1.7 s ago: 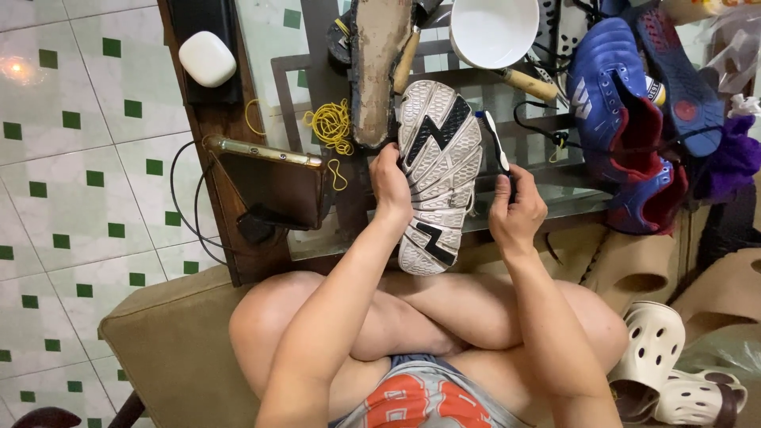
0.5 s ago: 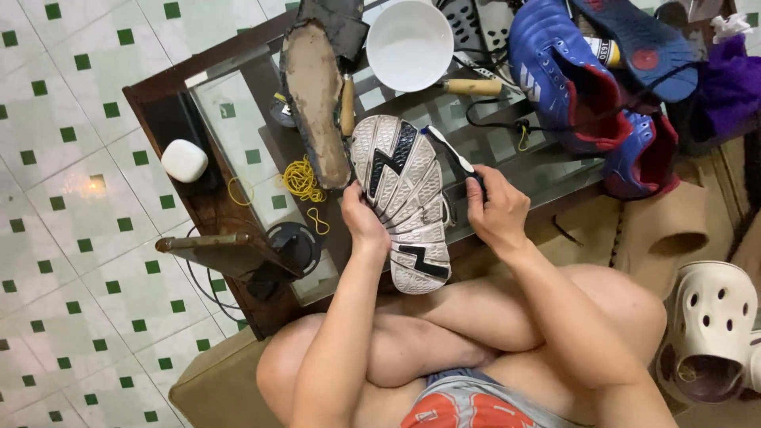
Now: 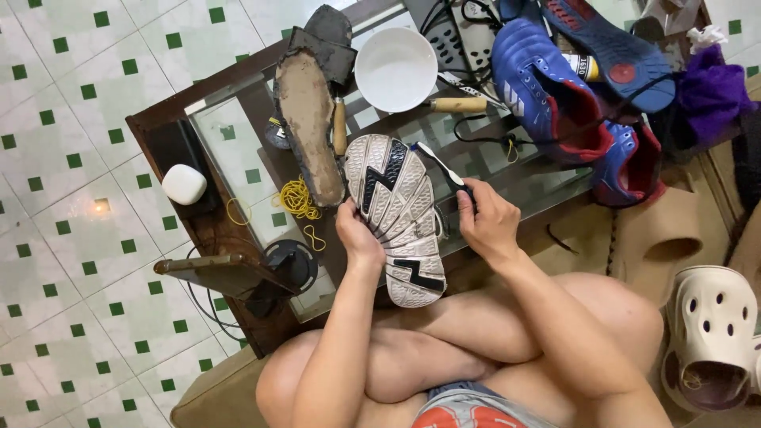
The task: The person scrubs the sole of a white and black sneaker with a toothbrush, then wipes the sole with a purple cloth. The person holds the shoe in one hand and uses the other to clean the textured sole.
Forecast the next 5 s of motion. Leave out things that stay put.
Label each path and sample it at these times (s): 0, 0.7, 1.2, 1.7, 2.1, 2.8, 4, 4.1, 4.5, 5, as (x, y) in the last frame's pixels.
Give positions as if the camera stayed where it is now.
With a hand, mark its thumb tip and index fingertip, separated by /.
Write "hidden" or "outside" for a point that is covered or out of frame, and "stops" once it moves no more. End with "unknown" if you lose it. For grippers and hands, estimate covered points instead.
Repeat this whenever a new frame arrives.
toothbrush: (449, 174) (450, 171) (459, 162) (463, 160) (434, 215) (435, 215) (450, 181) (440, 196) (475, 159) (452, 172)
left hand: (353, 197)/(363, 181) (356, 198)/(364, 184) (356, 198)/(366, 185) (357, 197)/(369, 184) (358, 196)/(369, 184) (357, 196)/(372, 187) (359, 200)/(373, 192) stops
right hand: (462, 193)/(463, 183) (463, 192)/(464, 183) (472, 190)/(473, 177) (476, 188)/(476, 171) (455, 227)/(452, 216) (459, 227)/(457, 227) (466, 195)/(468, 190) (455, 208)/(458, 203) (487, 179)/(489, 173) (463, 192)/(466, 185)

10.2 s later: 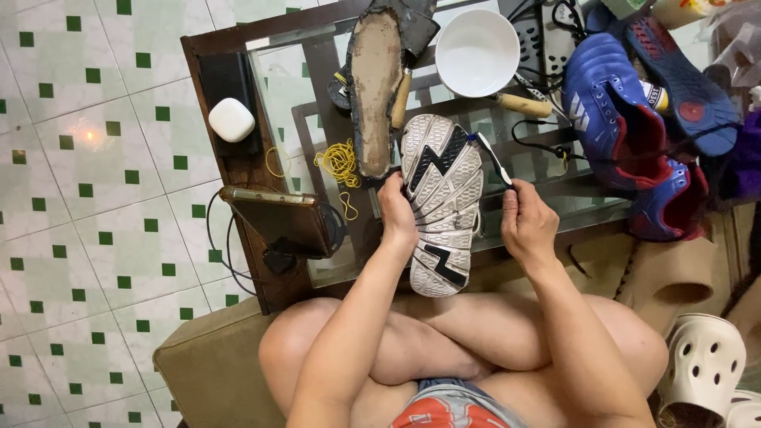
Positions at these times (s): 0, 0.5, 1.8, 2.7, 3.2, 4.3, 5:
toothbrush: (499, 169) (499, 170) (500, 169) (464, 218) (480, 213) (482, 225) (505, 221)
left hand: (402, 181)/(418, 179) (403, 180)/(417, 180) (403, 182)/(418, 182) (405, 160)/(410, 158) (399, 165)/(415, 167) stops
right hand: (512, 193)/(510, 185) (511, 194)/(511, 186) (510, 193)/(510, 185) (490, 227)/(486, 226) (512, 227)/(508, 229) (515, 226)/(503, 221) (546, 233)/(523, 215)

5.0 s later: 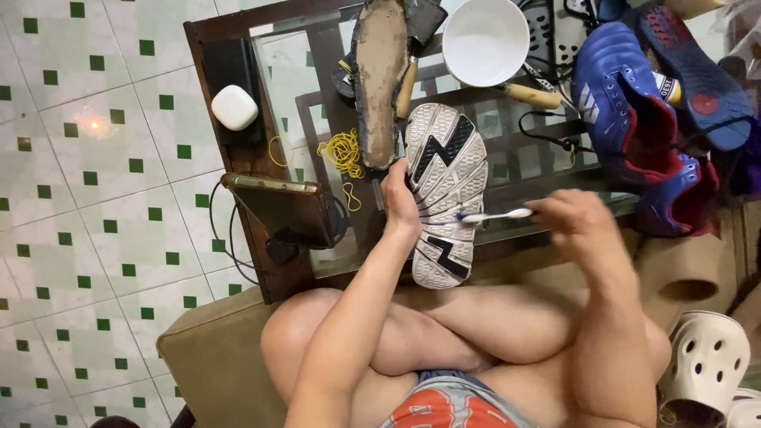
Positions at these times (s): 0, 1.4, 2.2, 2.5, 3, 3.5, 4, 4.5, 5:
white and black sneaker: (446, 194) (446, 194) (446, 196) (446, 196) (447, 197) (450, 198) (451, 200) (451, 209) (452, 209)
toothbrush: (510, 214) (491, 206) (532, 164) (521, 162) (511, 155) (485, 177) (517, 155) (532, 151) (527, 153)
left hand: (400, 161)/(418, 159) (400, 157)/(418, 160) (405, 157)/(421, 165) (400, 164)/(416, 170) (408, 161)/(425, 167) (412, 159)/(428, 167) (414, 158)/(429, 167) (424, 162)/(436, 169) (426, 162)/(435, 167)
right hand: (551, 227)/(529, 208) (519, 214)/(512, 209) (546, 184)/(545, 179) (540, 182)/(536, 174) (532, 174)/(528, 164) (515, 196)/(506, 192) (541, 177)/(533, 169) (548, 172)/(550, 164) (544, 172)/(544, 167)

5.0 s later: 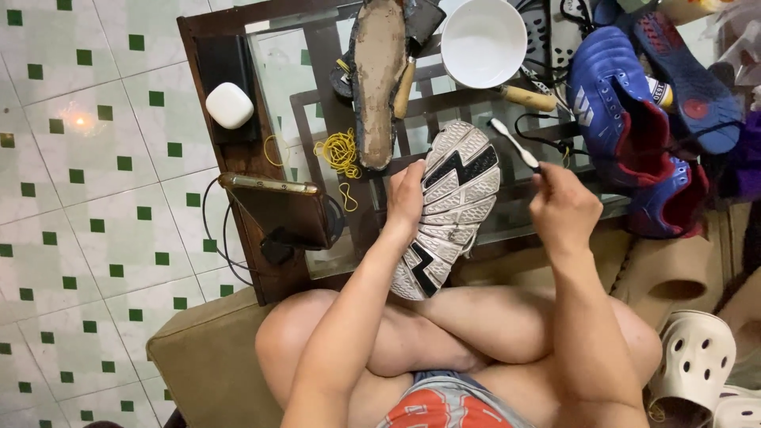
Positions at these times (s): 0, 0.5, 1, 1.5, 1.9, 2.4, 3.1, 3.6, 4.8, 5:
toothbrush: (523, 153) (509, 156) (503, 162) (472, 193) (551, 145) (511, 153) (509, 152) (513, 151) (504, 154) (504, 153)
left hand: (423, 162)/(433, 167) (425, 168)/(433, 175) (418, 163)/(438, 179) (399, 157)/(433, 175) (401, 157)/(432, 175) (407, 159)/(431, 173) stops
right hand: (540, 173)/(540, 168) (524, 176)/(526, 168) (519, 184)/(520, 175) (493, 214)/(493, 205) (553, 172)/(551, 165) (519, 174)/(520, 167) (520, 175)/(521, 166) (528, 175)/(526, 160) (522, 178)/(521, 160) (522, 179)/(520, 160)

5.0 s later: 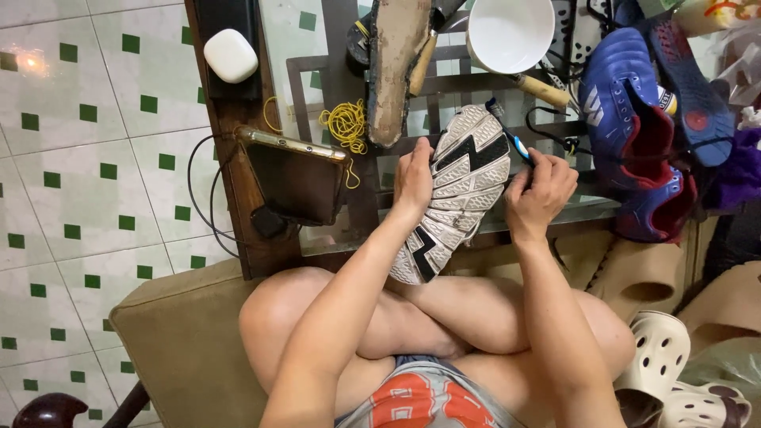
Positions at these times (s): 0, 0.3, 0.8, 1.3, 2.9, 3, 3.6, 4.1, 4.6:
white and black sneaker: (459, 194) (459, 196) (458, 196) (459, 197) (457, 196) (457, 197) (441, 214) (453, 195) (440, 194)
purple cloth: (736, 176) (736, 176) (736, 176) (736, 176) hidden outside (464, 154) (429, 234) (467, 184)

